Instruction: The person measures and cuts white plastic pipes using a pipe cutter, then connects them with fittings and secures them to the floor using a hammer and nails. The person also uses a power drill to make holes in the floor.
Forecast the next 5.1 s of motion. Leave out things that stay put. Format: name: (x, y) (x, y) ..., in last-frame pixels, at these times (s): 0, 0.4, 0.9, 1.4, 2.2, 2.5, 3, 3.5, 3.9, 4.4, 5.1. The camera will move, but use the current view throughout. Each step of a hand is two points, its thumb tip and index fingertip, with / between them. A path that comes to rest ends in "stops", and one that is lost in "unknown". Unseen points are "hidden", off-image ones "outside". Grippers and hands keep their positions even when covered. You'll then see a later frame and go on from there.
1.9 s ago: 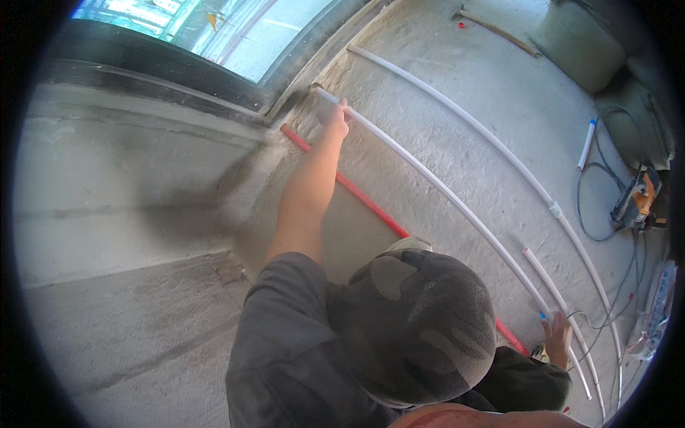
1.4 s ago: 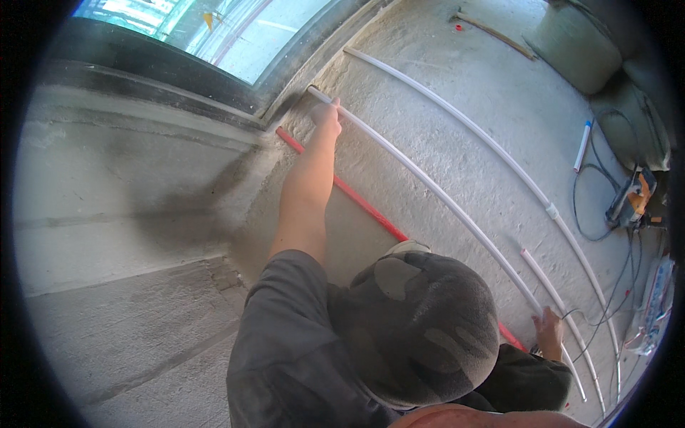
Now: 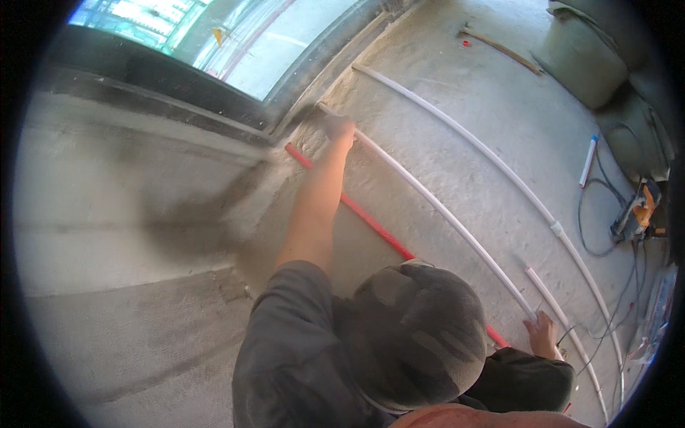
white plastic pipe with end coupling: (444, 210) (448, 222) (442, 212) (456, 235) (448, 213) (439, 203) (440, 204) (438, 209) (463, 236) (300, 53) (300, 53)
left hand: (347, 119)/(340, 120) (360, 127)/(350, 127) (364, 128)/(351, 127) (346, 119)/(341, 120) (436, 208)/(441, 202) (434, 206)/(438, 200) (436, 211)/(443, 201) (428, 206)/(442, 201) (427, 213)/(442, 197) (402, 227)/(407, 214) (239, 387)/(213, 386)
right hand: (522, 322)/(532, 317) (494, 291)/(505, 286) (521, 321)/(529, 312) (515, 312)/(525, 308) (501, 280)/(511, 270) (503, 281)/(512, 267) (513, 296)/(522, 290) (508, 297)/(518, 289) (519, 320)/(536, 306) (505, 379)/(524, 369) unknown

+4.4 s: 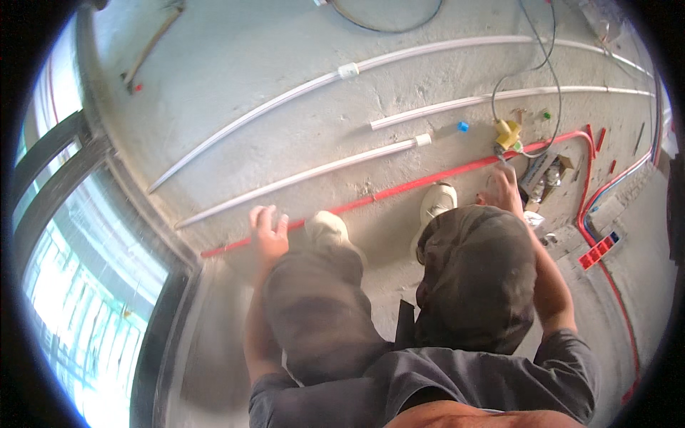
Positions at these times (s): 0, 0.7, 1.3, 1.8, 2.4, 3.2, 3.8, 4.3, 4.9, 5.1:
white plastic pipe with end coupling: (300, 177) (300, 177) (300, 177) (300, 177) (300, 177) (300, 177) (137, 199) (131, 206) (135, 199) (135, 199)
long white pipe with middle coupling: (321, 81) (321, 81) (321, 81) (321, 81) (321, 81) (321, 81) (321, 81) (321, 81) (145, 239) (146, 238)
left hand: (280, 219)/(272, 210) (314, 390)/(316, 396) (100, 352)/(113, 357) unknown
right hand: (484, 193)/(490, 171) (607, 262)/(604, 243) unknown

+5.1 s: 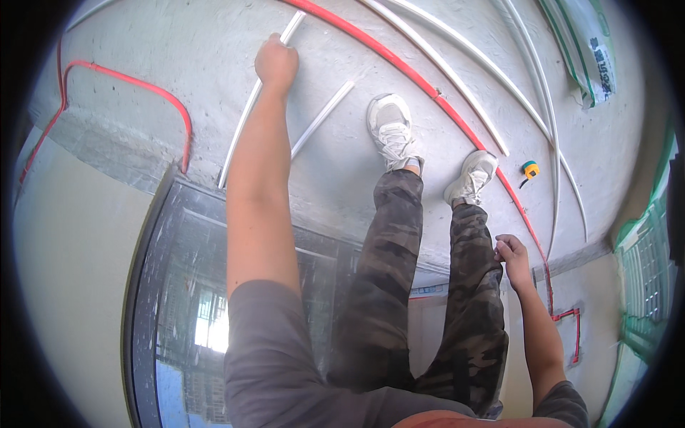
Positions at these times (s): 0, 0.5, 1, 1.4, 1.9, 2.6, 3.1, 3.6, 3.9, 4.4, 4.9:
long white pipe with middle coupling: (254, 94) (252, 90) (234, 243) stops
left hand: (283, 50)/(279, 45) (291, 35)/(284, 35) (334, 122)/(310, 107) (392, 283)/(390, 281) (435, 333)/(438, 328) (434, 331)/(435, 329) (369, 336)/(370, 334) (294, 324)/(297, 322) (255, 320)/(257, 319) (230, 315)/(234, 312) (210, 237)/(213, 236)
right hand: (500, 242)/(496, 240) (504, 247)/(500, 244) (533, 242)/(529, 240) (566, 255)/(567, 251) (483, 366)/(483, 335) (375, 350)/(371, 339) (303, 327)/(300, 319) (230, 316)/(230, 314) (170, 305)/(170, 303) (141, 255)/(139, 251) (151, 220)/(147, 217)

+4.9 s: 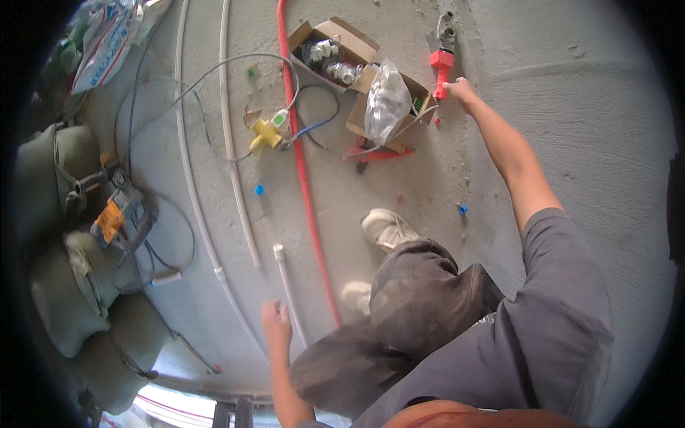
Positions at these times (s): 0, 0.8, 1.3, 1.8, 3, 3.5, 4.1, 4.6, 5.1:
white plastic pipe with end coupling: (291, 300) (291, 300) (291, 300) (291, 300) (291, 300) (291, 300) (291, 300) (297, 310) (291, 319)
red-handled pipe welding tool: (443, 56) (329, 67) (303, 258) (314, 270) (313, 261) (310, 260) (340, 268) (319, 231) (323, 240)
left hand: (285, 308)/(279, 303) (269, 295)/(267, 300) (276, 360)/(261, 360) (318, 389)/(273, 403) (331, 374)/(305, 390) (319, 351)/(299, 356) (265, 362)/(259, 364) (290, 274)/(279, 277) (278, 288)/(274, 293)
right hand: (442, 84)/(453, 83) (358, 125)/(355, 112) (343, 241)/(334, 238) (332, 261)/(323, 257) (343, 252)/(334, 249) (346, 251)/(341, 248) (353, 247)/(347, 245) (377, 239)/(368, 230) (376, 233)/(367, 225)

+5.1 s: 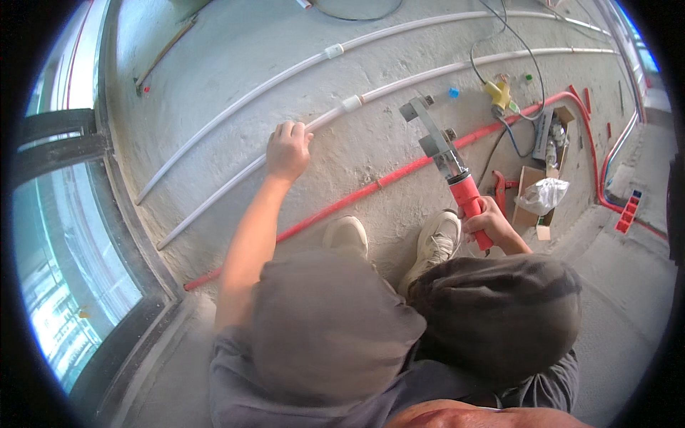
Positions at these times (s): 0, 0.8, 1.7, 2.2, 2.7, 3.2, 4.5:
white plastic pipe with end coupling: (252, 168) (256, 166) (259, 157) (254, 155) (247, 151) (251, 146) (257, 157)
red-handled pipe welding tool: (452, 171) (413, 174) stops
short white pipe with blue cap: outside outside outside outside outside outside (389, 38)
left hand: (312, 136)/(302, 131) (301, 144)/(290, 140) (282, 146)/(288, 131) (294, 128)/(311, 100) (326, 99)/(339, 92) (351, 104)/(346, 102) (362, 106)/(353, 99)
right hand: (464, 228)/(463, 215) (423, 223)/(422, 219) (490, 147)/(495, 149) (481, 170)/(486, 157) (369, 38)/(355, 23) (311, 16)/(316, 8) (398, 68)/(399, 63)

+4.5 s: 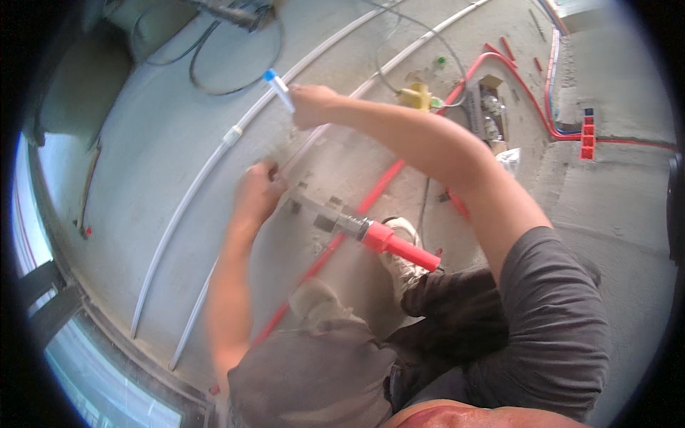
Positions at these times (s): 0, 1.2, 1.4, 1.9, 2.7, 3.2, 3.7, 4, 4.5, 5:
white plastic pipe with end coupling: (211, 280) (211, 283) (210, 276) (213, 280) (221, 288) (223, 290) (223, 276) (222, 280) stops
red-handled pipe welding tool: (364, 230) (363, 229) (362, 226) (384, 180) (378, 158) (380, 175) (365, 220) (352, 216) (346, 233) (337, 240)
short white pipe with blue cap: (281, 92) (330, 146) stops
left hand: (283, 178)/(272, 173) (261, 216)/(251, 222) (255, 211)/(245, 222) (265, 216)/(252, 225) (297, 181)/(280, 162) (283, 214)/(265, 203) (288, 212)/(272, 212) (282, 221)/(266, 213) (268, 234)/(255, 226) (260, 233)/(250, 225)
right hand: (303, 119)/(303, 111) (387, 252)/(402, 230) (395, 259)/(398, 251) (414, 224)/(411, 216) (397, 211)/(400, 208) (402, 232)/(401, 227) (394, 263)/(390, 254) (390, 252)/(384, 243) (376, 273)/(376, 269) (369, 278)/(376, 277)

